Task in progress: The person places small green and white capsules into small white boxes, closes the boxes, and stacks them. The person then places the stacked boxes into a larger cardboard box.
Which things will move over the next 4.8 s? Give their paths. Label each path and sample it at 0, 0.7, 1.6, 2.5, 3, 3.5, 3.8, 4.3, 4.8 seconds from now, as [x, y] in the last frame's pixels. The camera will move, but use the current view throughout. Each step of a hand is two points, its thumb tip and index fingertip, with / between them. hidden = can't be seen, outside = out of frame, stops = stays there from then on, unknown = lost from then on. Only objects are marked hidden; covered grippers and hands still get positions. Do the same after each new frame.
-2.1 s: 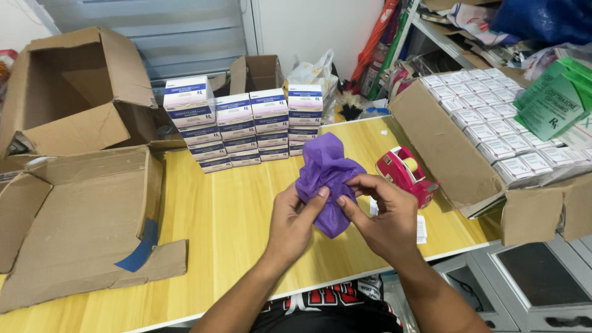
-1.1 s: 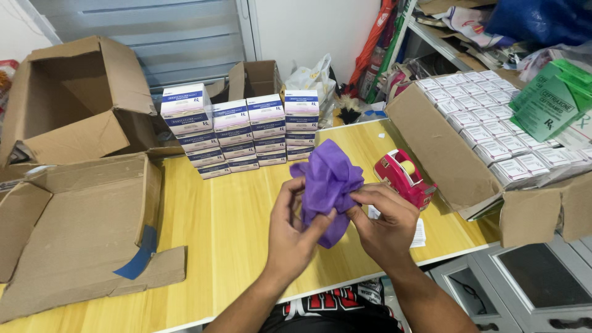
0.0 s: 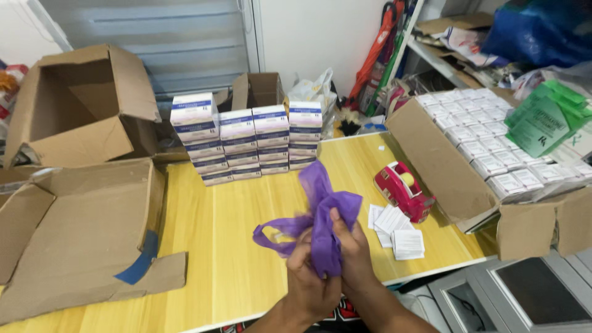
purple plastic bag: [321, 220] [295, 219] [276, 216] [281, 239] [417, 170] outside hidden hidden hidden
small white and blue box: [194, 111] [194, 111] [194, 111] [194, 111] [194, 111] [194, 111] [194, 111] [117, 95] [132, 220]
small white and blue box: [237, 125] [237, 125] [237, 125] [237, 125] [237, 125] [237, 125] [237, 125] [223, 121] [165, 122]
left hand: [336, 255]/[317, 237] [282, 223]/[280, 205] [286, 229]/[276, 217] [291, 254]/[283, 230] [331, 265]/[305, 210] [277, 218]/[266, 188] [193, 118]/[159, 71] [141, 123]/[97, 79] [145, 229]/[106, 215]
right hand: [337, 211]/[326, 207] [317, 242]/[308, 213] [294, 248]/[298, 231] [305, 265]/[297, 238] [427, 195]/[419, 195] [521, 31]/outside [276, 118]/[260, 75] [231, 143]/[223, 111] [172, 151]/[162, 112]

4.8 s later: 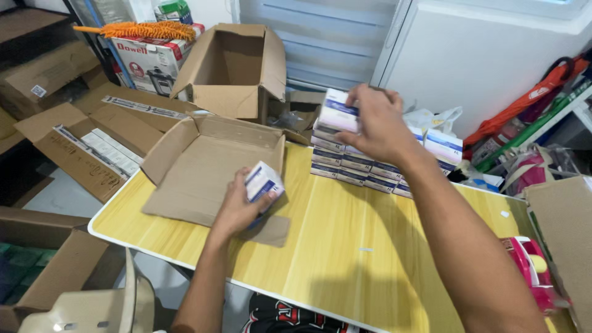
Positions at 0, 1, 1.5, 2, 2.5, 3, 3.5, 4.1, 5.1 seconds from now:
flattened cardboard box with blue tape: [211, 176] [226, 187] [224, 206] [227, 213] [238, 213] stops
small white and blue box: [264, 183] [263, 242] [274, 274] [256, 224] [224, 185] [238, 182] stops
small white and blue box: [339, 113] [255, 201] [264, 228] [254, 179] [256, 185] [266, 175] stops
small white and blue box: [323, 130] [323, 130] [323, 130] [323, 130] [323, 130] [323, 130] [325, 121] [222, 158] [208, 180]
left hand: [274, 196]/[248, 170] [271, 265]/[250, 217] [275, 312]/[263, 254] [268, 250]/[239, 206] [229, 200]/[205, 176] [239, 199]/[222, 185] [236, 200]/[218, 189] [182, 211]/[154, 187] [223, 208]/[230, 193]
right hand: [338, 141]/[350, 105] [261, 219]/[253, 185] [276, 248]/[260, 216] [270, 199]/[263, 165] [274, 196]/[264, 174] [255, 199]/[241, 182] [307, 139]/[313, 109] [222, 180]/[211, 150] [278, 201]/[282, 199]

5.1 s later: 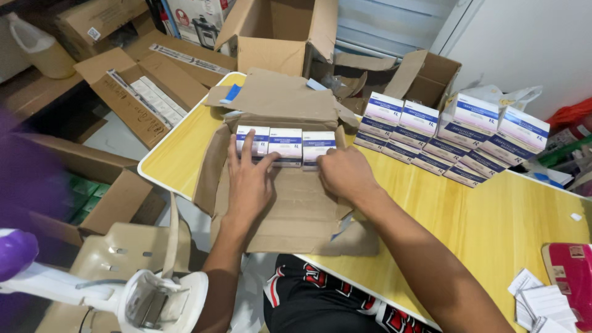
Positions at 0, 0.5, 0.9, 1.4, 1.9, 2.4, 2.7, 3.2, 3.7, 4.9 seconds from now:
small white and blue box: [475, 115] [475, 115] [475, 115] [475, 115] [475, 115] [475, 115] [474, 118] [352, 118] [289, 174] [288, 173]
small white and blue box: [523, 130] [523, 130] [523, 130] [523, 130] [523, 130] [522, 132] [522, 133] [405, 130] [325, 178] [325, 173]
left hand: [267, 172]/[275, 157] [264, 179]/[270, 154] [267, 178]/[273, 153] [267, 178]/[273, 151] [275, 175]/[277, 147] [421, 134]/[438, 108] [473, 145]/[496, 117] [341, 159]/[359, 133] [286, 196]/[284, 177] [276, 195]/[268, 165]
right hand: [323, 171]/[328, 170] [319, 180]/[315, 168] [330, 166]/[324, 144] [334, 169]/[325, 142] [325, 174]/[321, 166] [494, 131]/[509, 95] [512, 163]/[526, 132] [406, 153]/[404, 138] [330, 195]/[331, 183] [339, 191]/[347, 172]

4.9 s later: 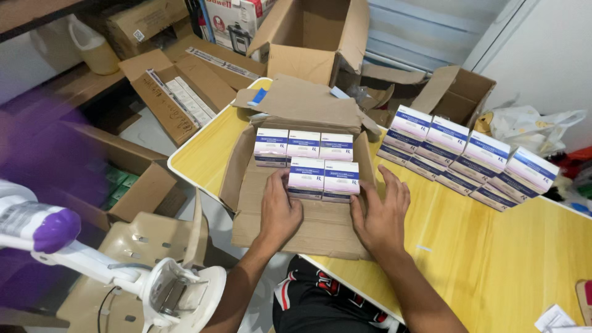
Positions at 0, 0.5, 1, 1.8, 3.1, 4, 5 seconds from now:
small white and blue box: [487, 153] [487, 153] [487, 153] [489, 152] [266, 173] stops
small white and blue box: [532, 171] [532, 171] [532, 171] [532, 173] [280, 137] [270, 133] [270, 133]
small white and blue box: [411, 124] [411, 124] [411, 124] [411, 124] [411, 124] [407, 120] [304, 134]
small white and blue box: [447, 137] [447, 137] [447, 137] [447, 137] [447, 137] [441, 138] [345, 138]
left hand: [293, 197]/[287, 168] [292, 198]/[287, 169] [277, 195]/[275, 176] [488, 166]/[497, 155] [250, 185]/[251, 155] [407, 137]/[422, 120] [293, 157]/[284, 120]
right hand: [354, 199]/[363, 182] [366, 204]/[358, 181] [359, 198]/[363, 179] [501, 187]/[528, 166] [272, 160]/[277, 131] [429, 154]/[439, 131] [341, 151]/[340, 127]

